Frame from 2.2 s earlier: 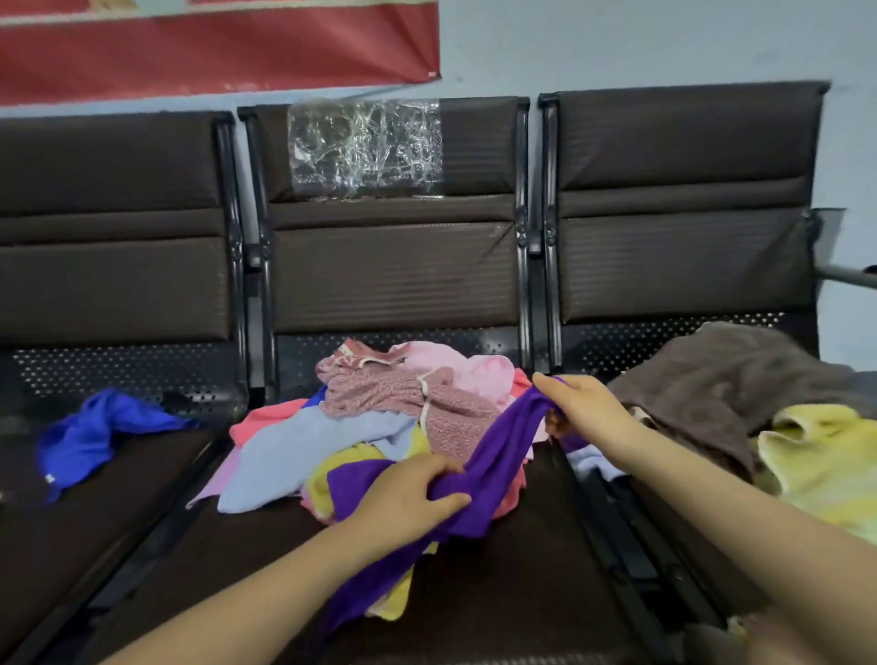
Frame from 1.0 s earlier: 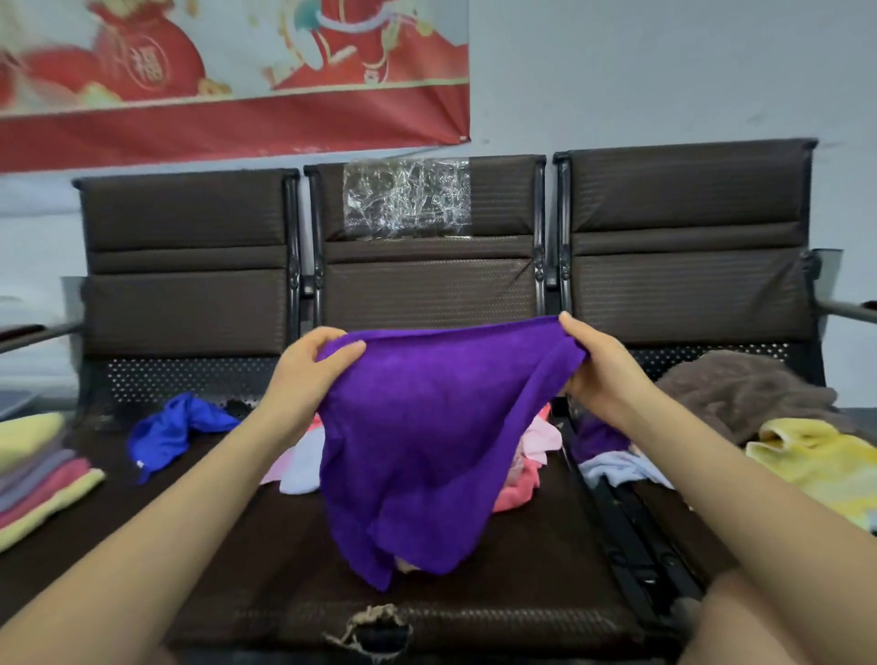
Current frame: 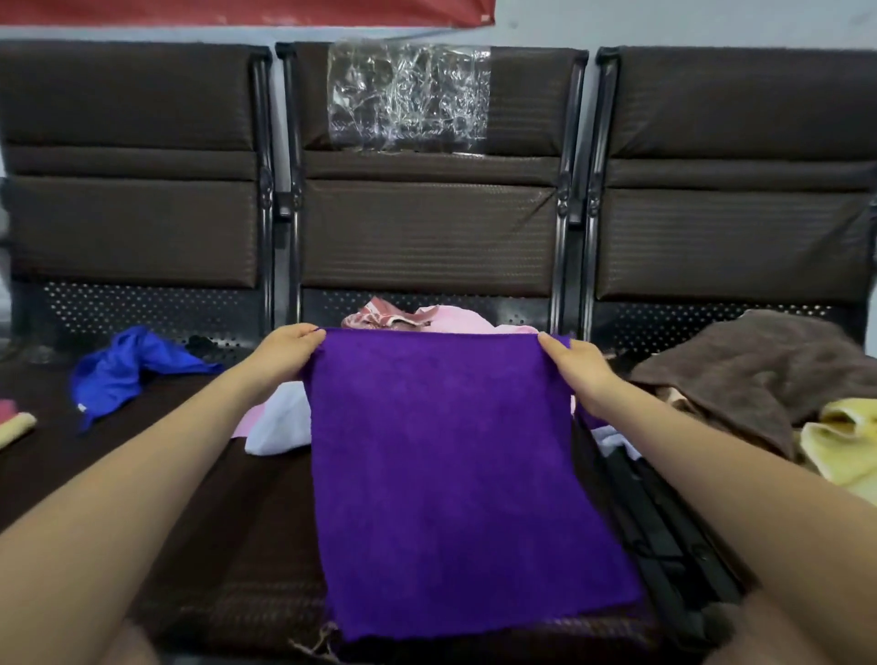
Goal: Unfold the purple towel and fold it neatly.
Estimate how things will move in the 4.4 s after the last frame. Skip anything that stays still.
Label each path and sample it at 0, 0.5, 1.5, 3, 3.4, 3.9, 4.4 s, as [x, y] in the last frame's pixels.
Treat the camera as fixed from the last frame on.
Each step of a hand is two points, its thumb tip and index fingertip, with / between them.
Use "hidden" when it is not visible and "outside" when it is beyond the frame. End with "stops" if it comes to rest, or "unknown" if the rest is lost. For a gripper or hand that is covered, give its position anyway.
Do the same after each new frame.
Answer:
purple towel: [452, 480] [450, 484] [430, 449] [445, 514] [449, 496] [444, 496] [441, 497]
left hand: [324, 333]/[332, 345] [354, 361]/[351, 356] [331, 459]/[342, 449] [313, 450]/[317, 464] [327, 451]/[325, 455] [356, 481]/[328, 487] [329, 465]/[331, 477]
right hand: [538, 337]/[532, 354] [495, 411]/[494, 416] [454, 492]/[487, 497] [576, 444]/[568, 467] [556, 440]/[568, 460] [538, 479]/[556, 476] [548, 466]/[550, 469]

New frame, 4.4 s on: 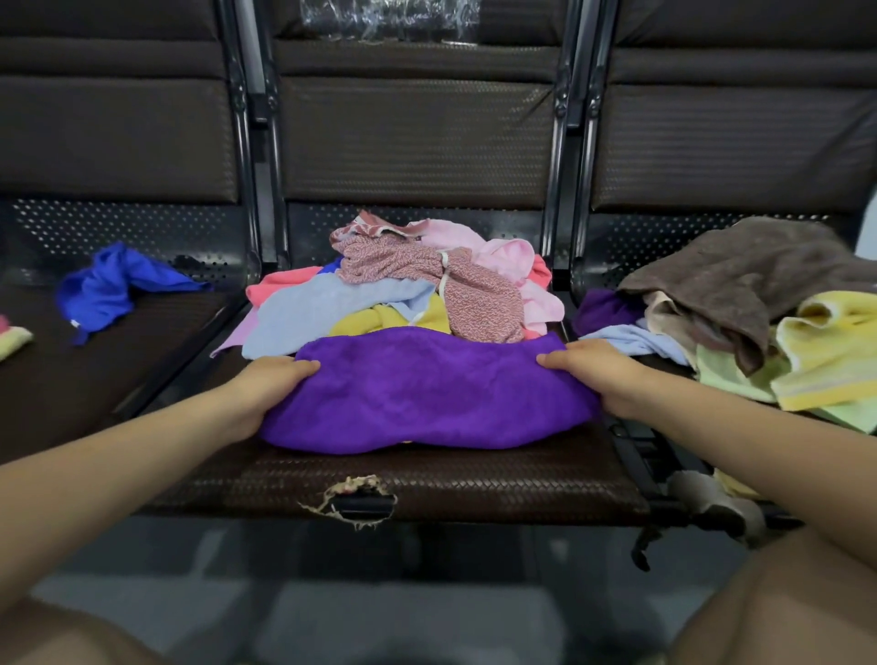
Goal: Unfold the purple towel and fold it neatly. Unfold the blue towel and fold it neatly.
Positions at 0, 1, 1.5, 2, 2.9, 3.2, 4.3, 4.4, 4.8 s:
purple towel: [432, 392] [377, 391] [357, 395] [351, 402] [79, 270] outside outside stops
royal blue towel: [110, 285] [110, 285] [110, 285] [110, 285] [110, 285] [110, 285] [104, 295] [103, 300] [122, 258]
left hand: [323, 365]/[325, 375] [348, 375]/[318, 393] [306, 376]/[284, 400] [323, 377]/[317, 385] [57, 280]/[60, 285] outside [42, 318]/[58, 324] [58, 311]/[65, 319] [47, 221]/[93, 236]
right hand: [534, 362]/[535, 366] [437, 348]/[442, 359] [395, 372]/[412, 387] [373, 367]/[371, 366] [140, 232]/[139, 237] [34, 275]/[47, 270] [121, 292]/[140, 299] [122, 303]/[140, 305] [83, 188]/[82, 200]

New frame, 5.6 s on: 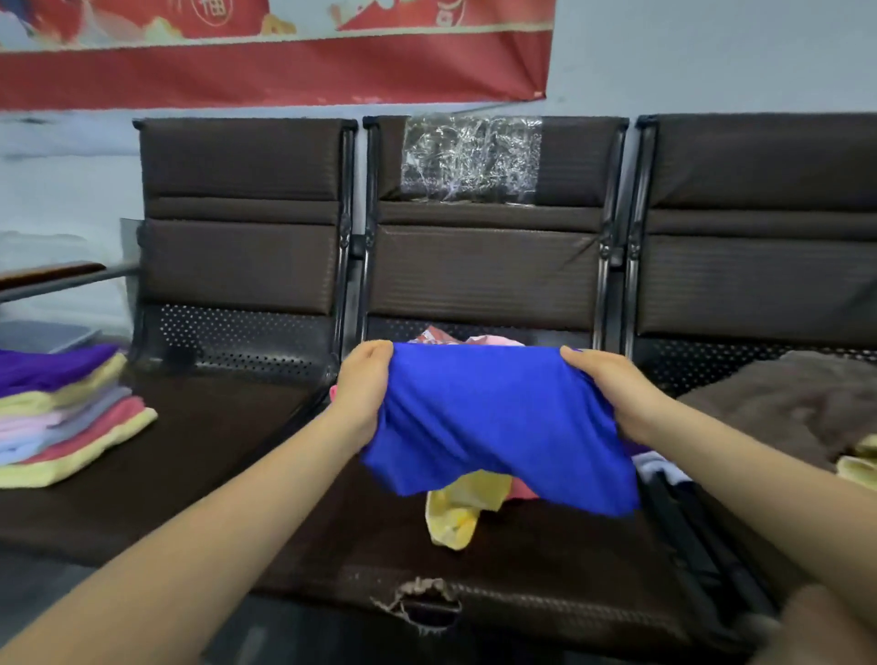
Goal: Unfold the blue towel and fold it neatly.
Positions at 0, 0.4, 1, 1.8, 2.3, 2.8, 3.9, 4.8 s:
royal blue towel: [496, 418] [478, 460] [493, 439] [486, 489] [477, 505] [477, 505] [473, 456] [481, 464]
left hand: [390, 349]/[404, 352] [425, 409]/[406, 416] [375, 361]/[386, 369] [367, 339]/[373, 345] [382, 382]/[371, 373] [486, 462]/[476, 474] [499, 502]/[485, 488] [453, 468]/[455, 477]
right hand: [556, 352]/[544, 365] [578, 396]/[589, 417] [602, 377]/[588, 388] [596, 350]/[585, 361] [575, 383]/[581, 370] [544, 536]/[540, 517] [531, 495]/[529, 483] [550, 473]/[548, 482]

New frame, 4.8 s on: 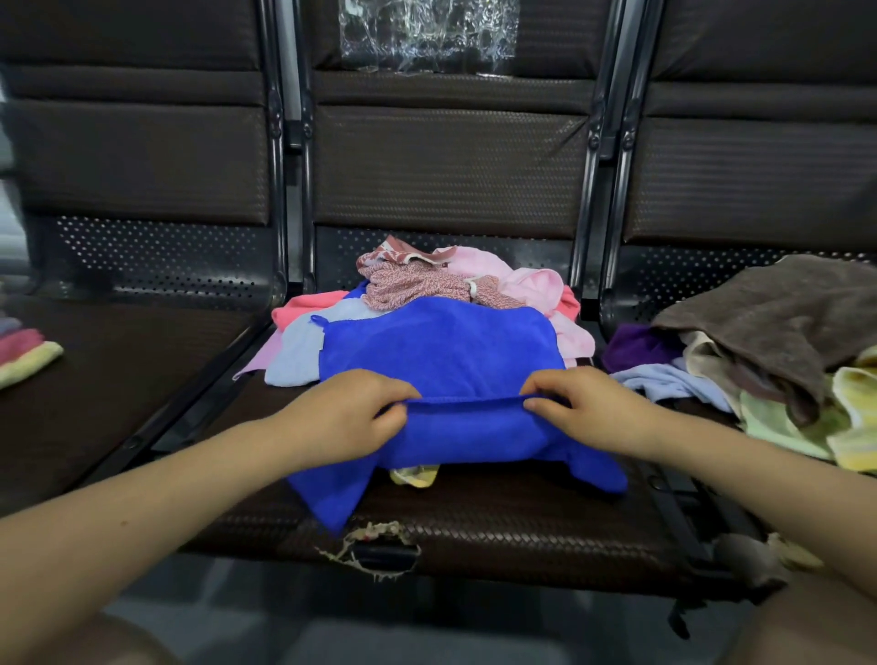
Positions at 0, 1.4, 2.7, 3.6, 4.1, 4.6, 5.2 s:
royal blue towel: [445, 391] [459, 418] [458, 403] [452, 399] [462, 378] [458, 376] [461, 403]
left hand: [407, 401]/[413, 409] [277, 392]/[297, 384] [364, 325]/[371, 338] [361, 317]/[363, 320] [354, 299]/[364, 302] [359, 351]/[335, 368] [332, 403]/[319, 426]
right hand: [523, 399]/[520, 409] [594, 370]/[584, 385] [571, 383]/[577, 383] [570, 373]/[577, 373] [596, 360]/[594, 348] [554, 410]/[595, 416] [591, 428]/[598, 419]

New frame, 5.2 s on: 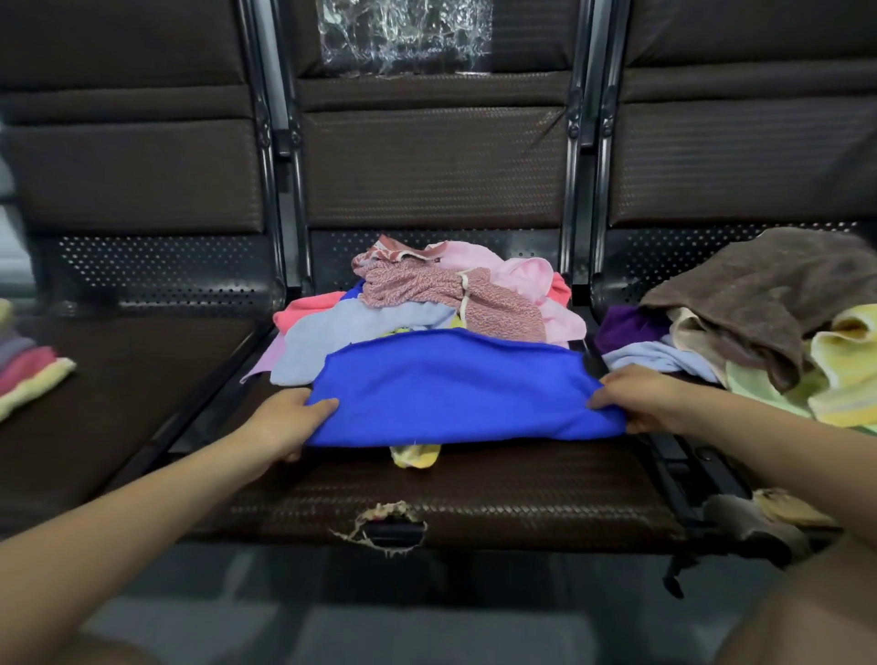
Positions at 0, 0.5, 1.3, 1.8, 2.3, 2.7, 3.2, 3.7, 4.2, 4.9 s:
royal blue towel: [459, 391] [453, 402] [423, 393] [407, 399] [405, 397] [368, 392] [377, 397] [382, 338] [229, 276] outside
left hand: [336, 397]/[324, 420] [349, 369]/[341, 381] [288, 370]/[303, 375] [344, 380]/[337, 402] [364, 350]/[357, 359] [323, 328]/[317, 335] [345, 380]/[333, 386] [353, 337]/[369, 348] [135, 285]/[120, 292] outside
right hand: [584, 406]/[590, 397] [540, 393]/[580, 391] [461, 301]/[463, 305] [444, 344]/[442, 352] [447, 370]/[450, 373] [427, 353]/[446, 342] [381, 389]/[418, 403] [354, 298]/[355, 308] [189, 232]/[191, 226] outside

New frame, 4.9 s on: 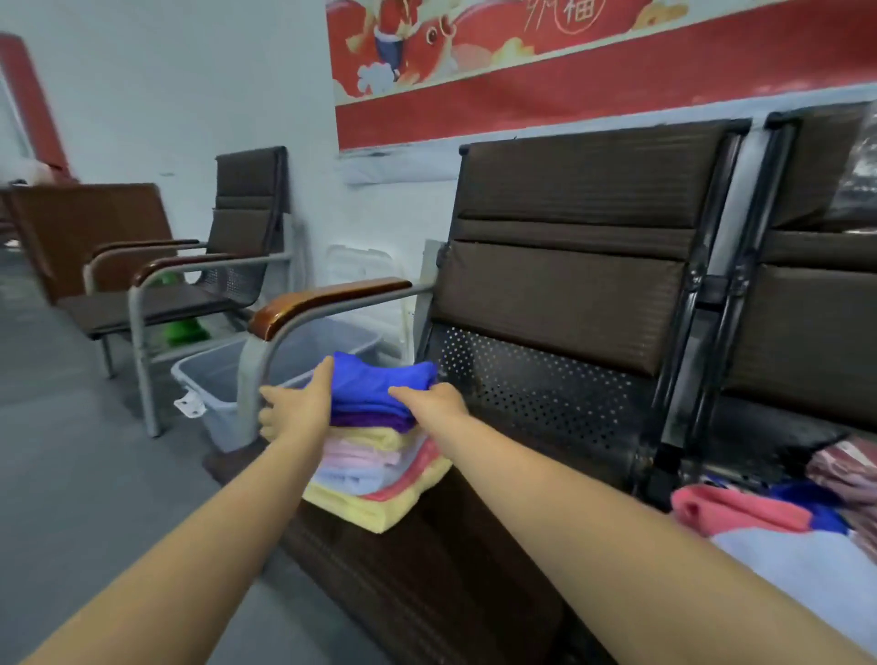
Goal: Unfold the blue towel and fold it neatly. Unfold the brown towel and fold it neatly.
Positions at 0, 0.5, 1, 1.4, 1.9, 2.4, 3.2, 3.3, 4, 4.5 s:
purple towel: [370, 420] [408, 404] [439, 377] stops
royal blue towel: [377, 384] [416, 368] [439, 357] stops
pinkish-brown speckled towel: outside outside outside outside outside outside outside [873, 589] [732, 593] [846, 572]
stack of folded pastel towels: [377, 473] [422, 439] [431, 416] [440, 414] stops
left hand: [331, 353]/[278, 388] [405, 374]/[383, 400] [477, 398]/[487, 418] [805, 483]/[829, 538] outside outside outside outside outside/[866, 646] outside
right hand: [389, 381]/[420, 392] [428, 387]/[448, 406] [545, 406]/[534, 422] outside/[873, 572] outside outside outside outside outside outside

